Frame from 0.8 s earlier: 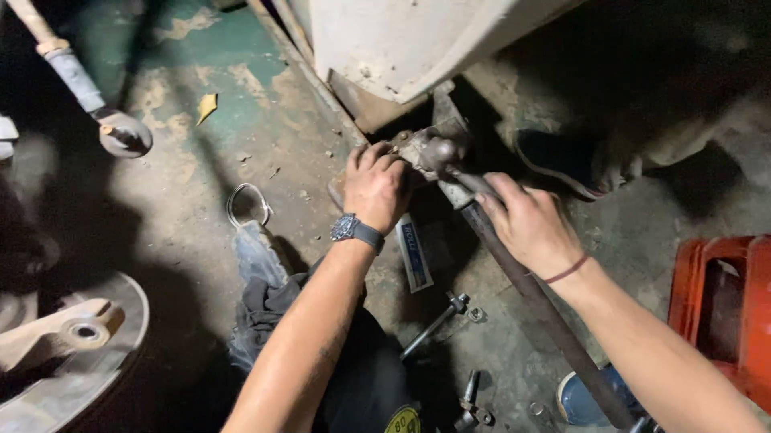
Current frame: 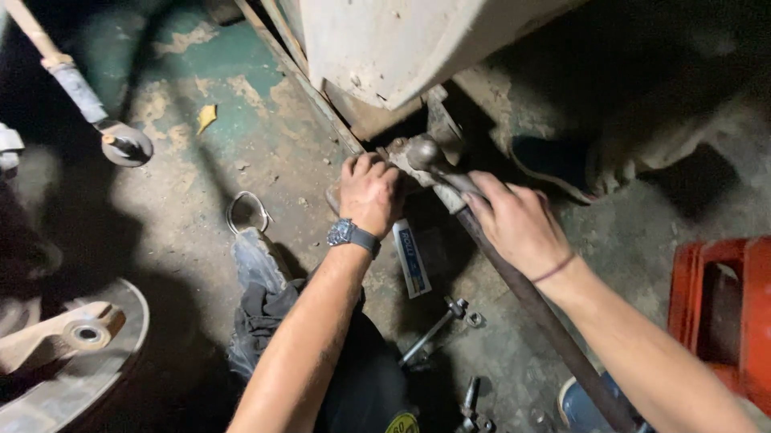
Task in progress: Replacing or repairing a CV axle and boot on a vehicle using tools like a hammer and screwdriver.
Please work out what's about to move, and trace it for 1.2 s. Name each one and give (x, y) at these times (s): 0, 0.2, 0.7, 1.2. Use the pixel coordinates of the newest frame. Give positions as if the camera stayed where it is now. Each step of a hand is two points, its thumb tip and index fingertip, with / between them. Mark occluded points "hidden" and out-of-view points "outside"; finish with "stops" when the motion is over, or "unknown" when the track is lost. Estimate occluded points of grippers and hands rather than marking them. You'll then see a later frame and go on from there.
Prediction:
ball-peen hammer: (458, 182) (452, 191) (493, 311) (501, 391)
left hand: (404, 180)/(400, 177) (405, 183)/(401, 178) (379, 210)/(379, 206) outside/(367, 431)
right hand: (469, 204)/(466, 186) (469, 207)/(469, 191) (502, 325)/(489, 323) (488, 378)/(488, 347)

